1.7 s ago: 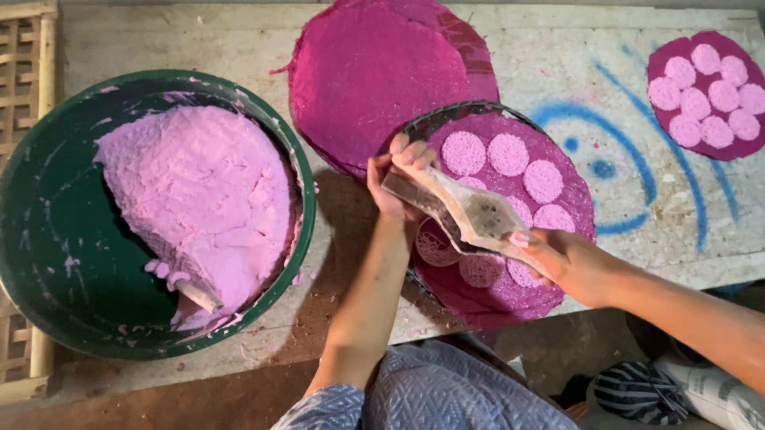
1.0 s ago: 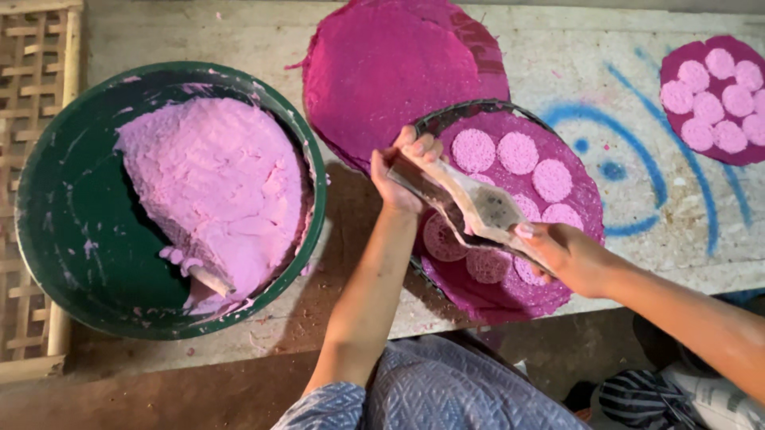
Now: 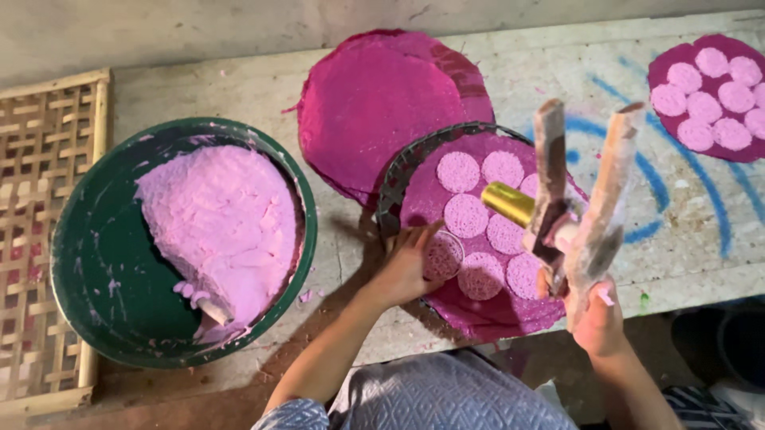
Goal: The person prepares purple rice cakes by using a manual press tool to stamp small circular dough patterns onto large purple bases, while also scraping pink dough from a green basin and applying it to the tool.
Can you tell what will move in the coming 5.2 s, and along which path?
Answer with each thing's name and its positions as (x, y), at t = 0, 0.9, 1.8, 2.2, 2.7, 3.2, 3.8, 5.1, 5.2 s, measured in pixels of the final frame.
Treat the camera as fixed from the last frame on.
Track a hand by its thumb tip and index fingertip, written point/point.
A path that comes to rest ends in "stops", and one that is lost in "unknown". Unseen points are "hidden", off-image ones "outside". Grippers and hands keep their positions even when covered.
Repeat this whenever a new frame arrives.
wooden dough press with brass nozzle: (569, 236) (629, 254) (611, 254) (484, 225) (419, 196) (431, 180) (442, 183) (539, 206) (557, 213)
metal ring mold: (440, 254) (421, 208) (423, 209) (416, 216) (416, 216) (416, 216) (416, 216) (424, 218) (425, 219)
left hand: (446, 283)/(441, 217) (431, 236)/(427, 183) (425, 236)/(414, 174) (374, 153)/(427, 130) (298, 148)/(328, 160) (320, 135)/(346, 148) (339, 138)/(360, 150) (404, 242)/(414, 212) (408, 241)/(417, 214)
right hand: (616, 296)/(558, 247) (661, 321)/(600, 270) (643, 310)/(579, 282) (530, 241)/(509, 271) (448, 199)/(465, 227) (464, 192)/(474, 208) (475, 187)/(489, 217) (564, 233)/(523, 249) (581, 248)/(536, 256)

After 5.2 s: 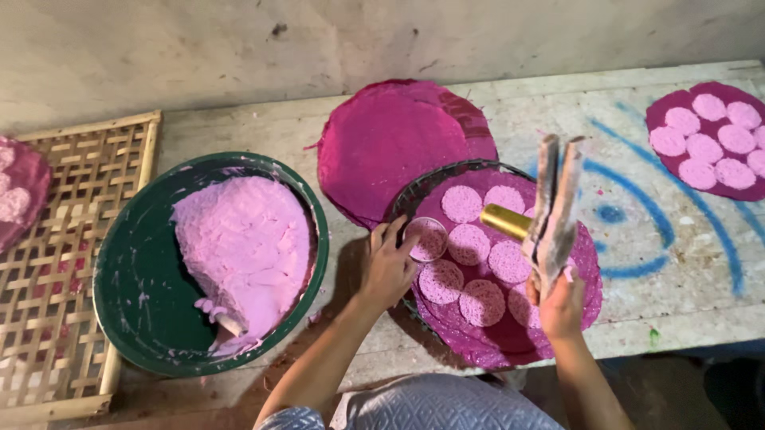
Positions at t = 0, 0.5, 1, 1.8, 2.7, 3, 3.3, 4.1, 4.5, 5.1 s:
wooden dough press with brass nozzle: (546, 233) (589, 253) (586, 253) (365, 157) (342, 167) stops
metal ring mold: (424, 240) (428, 239) (425, 239) (349, 342) (369, 347) stops
purple sheet with pink dough rounds: (502, 263) (502, 263) (502, 263) (502, 263) (476, 265) (474, 271) (509, 258) (747, 231) (731, 222) (731, 222)
left hand: (409, 262)/(418, 237) (423, 251)/(433, 222) (428, 266)/(420, 206) (359, 359)/(344, 311) (416, 205)/(413, 192) (421, 211)/(416, 205) (482, 193)/(477, 186) (712, 175)/(706, 172) (685, 200)/(677, 179) (405, 272)/(371, 262)
right hand: (573, 267)/(533, 277) (611, 290)/(565, 295) (606, 290)/(561, 291) (365, 180)/(385, 169) (570, 273)/(578, 262) (576, 265)/(581, 264) (626, 249)/(625, 249) outside outside (588, 267)/(577, 249)

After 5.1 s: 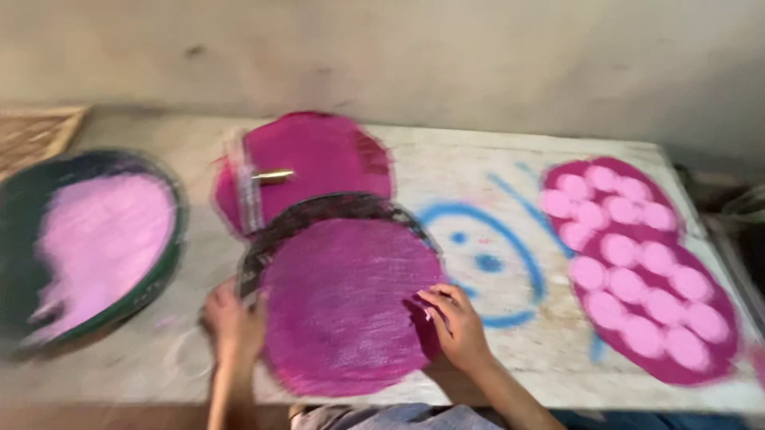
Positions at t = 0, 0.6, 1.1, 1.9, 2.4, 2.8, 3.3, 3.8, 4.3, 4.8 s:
wooden dough press with brass nozzle: (247, 182) (270, 190) (285, 157) (555, 292) (278, 394) (157, 394) (54, 325) (20, 323) (10, 322) (9, 326)
metal ring mold: (195, 355) (192, 371) (226, 349) (309, 306) stops
black basket lined with purple sheets: (344, 293) (344, 293) (344, 293) (371, 295) (352, 292) stops
left hand: (264, 296)/(232, 282) (220, 366)/(212, 339) (217, 338)/(214, 330) (330, 237)/(309, 214) (186, 371)/(211, 305) (74, 366)/(95, 348) outside outside outside outside
right hand: (429, 313)/(422, 294) (255, 236)/(262, 203) (277, 194)/(285, 198) (547, 364)/(540, 331) outside/(298, 375) (152, 384)/(159, 351) (16, 260)/outside (2, 313)/outside outside outside

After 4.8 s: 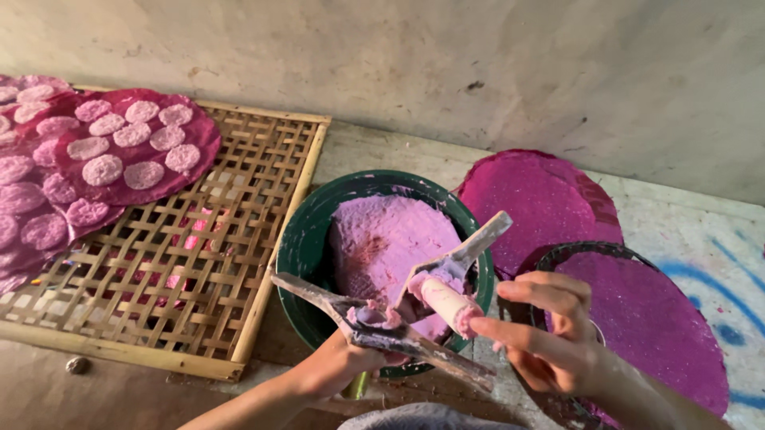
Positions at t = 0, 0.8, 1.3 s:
wooden dough press with brass nozzle: (397, 321) (385, 311) (289, 322)
left hand: (393, 358)/(401, 331) (371, 348)/(385, 317) (319, 343)/(319, 336)
right hand: (497, 328)/(480, 321) (486, 292)/(455, 299) (473, 217)/(474, 213)

